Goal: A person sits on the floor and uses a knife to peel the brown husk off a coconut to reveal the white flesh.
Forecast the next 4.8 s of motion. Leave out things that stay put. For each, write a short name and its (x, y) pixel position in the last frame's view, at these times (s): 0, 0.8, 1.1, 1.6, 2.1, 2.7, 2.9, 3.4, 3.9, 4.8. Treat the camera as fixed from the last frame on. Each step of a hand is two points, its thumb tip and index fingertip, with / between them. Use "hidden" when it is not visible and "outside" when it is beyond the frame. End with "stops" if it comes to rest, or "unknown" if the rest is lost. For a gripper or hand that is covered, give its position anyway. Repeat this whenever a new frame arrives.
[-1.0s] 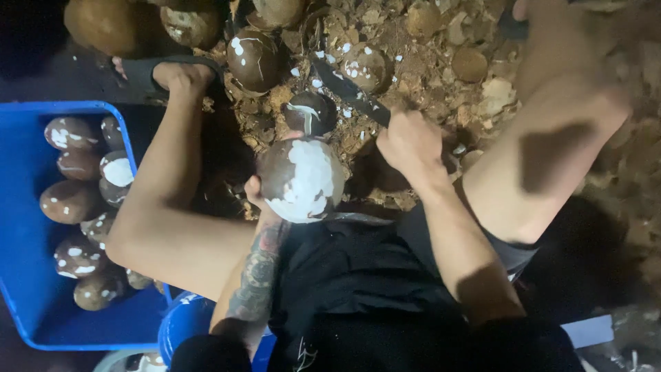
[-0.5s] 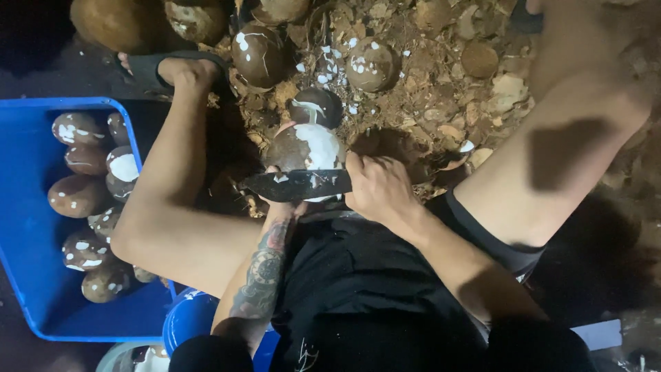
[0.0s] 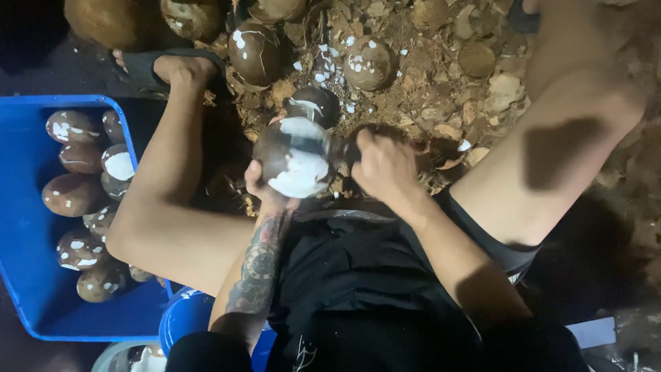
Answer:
partly peeled coconut: (295, 158) (295, 158) (292, 170) (297, 163) (299, 178) (304, 158) (316, 176) (308, 159) (297, 150) (305, 160)
black-bladed knife: (322, 149) (302, 189) (349, 93) (302, 198) (361, 97) (313, 180) (339, 120) (313, 186) (311, 164) (326, 137)
left hand: (238, 181)/(261, 164) (238, 178)/(259, 164) (245, 152)/(273, 136) (247, 152)/(275, 139) (251, 152)/(291, 134) (255, 151)/(297, 127) (260, 153)/(304, 131) (258, 150)/(298, 128) (255, 143)/(296, 120) (255, 144)/(295, 122)
right hand: (357, 169)/(362, 146) (345, 183)/(347, 165) (375, 143)/(382, 138) (350, 188)/(352, 173) (389, 133)/(400, 130) (356, 176)/(359, 162) (379, 148)/(381, 133) (359, 190)/(357, 166) (349, 170)/(353, 150) (367, 162)/(370, 143)

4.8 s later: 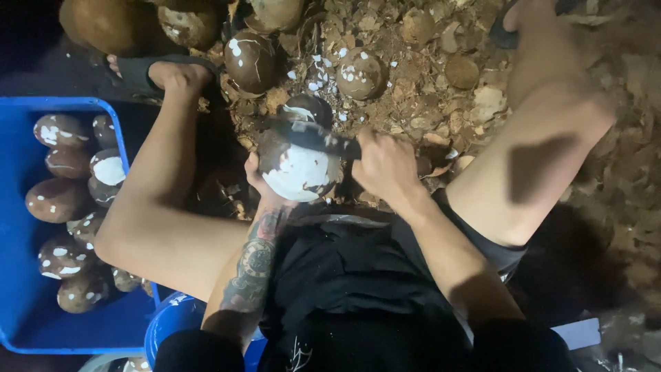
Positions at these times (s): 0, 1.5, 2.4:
partly peeled coconut: (299, 161) (304, 149) (320, 156)
black-bladed knife: (320, 139) (344, 109) (357, 94)
left hand: (251, 143)/(290, 124) (283, 148)/(287, 112) (276, 146)/(295, 100)
right hand: (360, 165)/(363, 146) (321, 157)/(326, 121) (355, 119)/(335, 119)

